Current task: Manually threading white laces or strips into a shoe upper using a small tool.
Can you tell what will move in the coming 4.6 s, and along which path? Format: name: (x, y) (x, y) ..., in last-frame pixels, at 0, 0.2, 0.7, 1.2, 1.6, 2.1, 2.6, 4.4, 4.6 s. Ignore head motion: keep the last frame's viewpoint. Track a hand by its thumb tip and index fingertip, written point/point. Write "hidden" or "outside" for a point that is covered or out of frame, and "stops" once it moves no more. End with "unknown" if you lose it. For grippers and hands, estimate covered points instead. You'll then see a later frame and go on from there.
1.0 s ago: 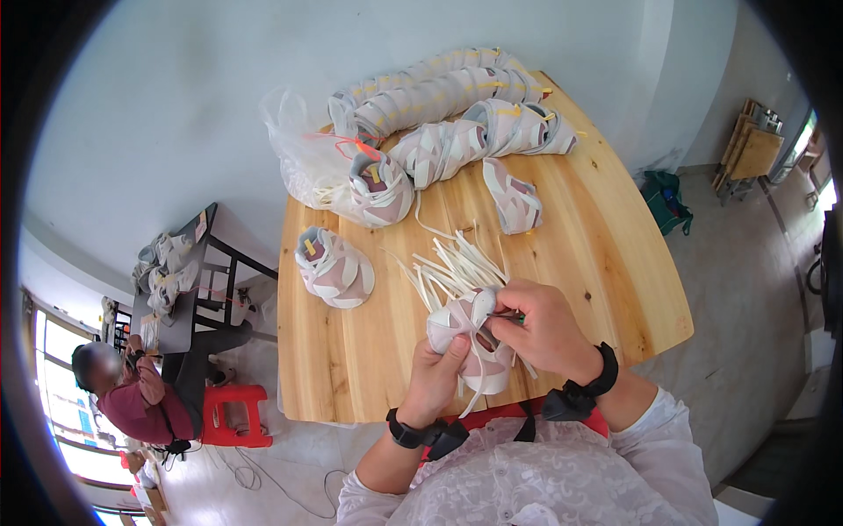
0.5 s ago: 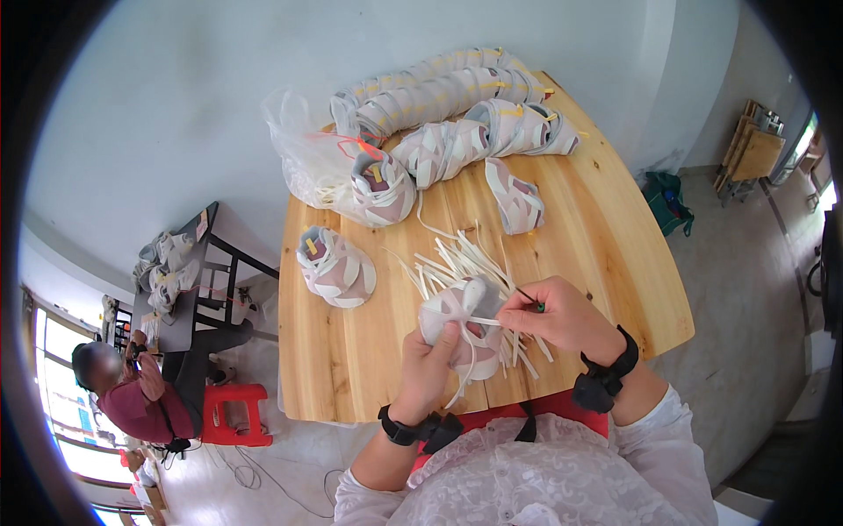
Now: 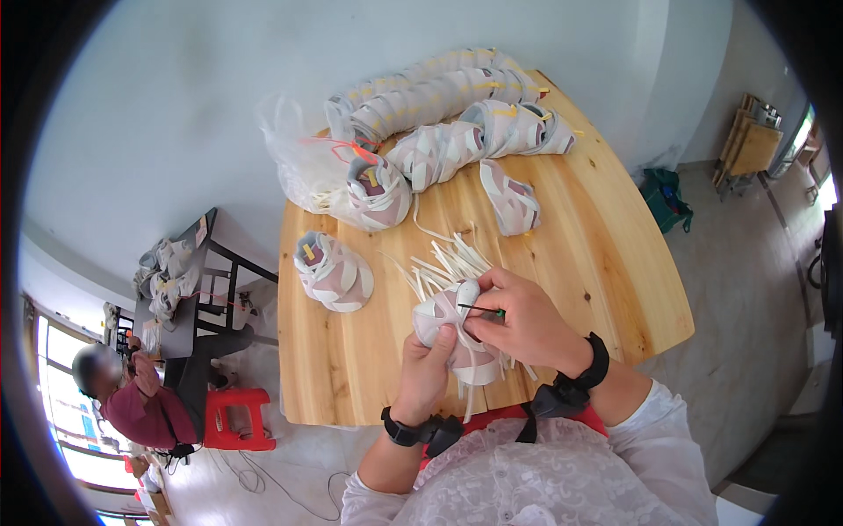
pink and white shoe upper: (458, 331) (463, 328) (450, 320) (440, 317) (456, 328) (453, 333) (435, 309) (448, 317) (445, 315)
small green-handled lacing tool: (485, 309) (492, 304) (504, 330) (542, 307) (489, 317) (482, 324) (488, 379) (507, 334) (481, 346)
white shoelace: (464, 329) (468, 331) (452, 319) (437, 313) (462, 333) (457, 336) (446, 330) (458, 334) (456, 339)
left hand: (447, 326)/(460, 310) (450, 330)/(464, 314) (439, 320)/(456, 313) (420, 319)/(433, 307) (448, 336)/(454, 315) (447, 334)/(455, 316) (432, 319)/(438, 309) (447, 341)/(442, 316) (450, 341)/(443, 319)
right hand: (473, 323)/(469, 311) (484, 315)/(486, 308) (494, 326)/(494, 322) (525, 307)/(528, 295) (474, 327)/(474, 316) (474, 329)/(479, 321) (464, 378)/(465, 338) (489, 334)/(491, 320) (471, 347)/(471, 336)

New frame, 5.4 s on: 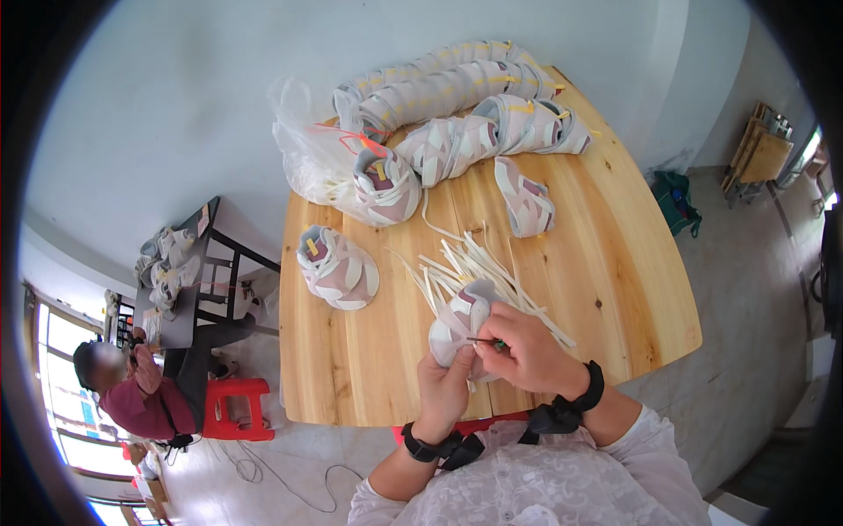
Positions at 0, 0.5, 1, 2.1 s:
small green-handled lacing tool: (489, 342) (495, 341) (520, 348) (523, 337)
left hand: (466, 345)/(471, 330) (465, 343)/(468, 323) (447, 338)/(444, 309) (490, 358)/(462, 311)
right hand: (482, 349)/(490, 344) (487, 352)/(491, 344) (505, 352)/(508, 348) (502, 342)/(503, 339)

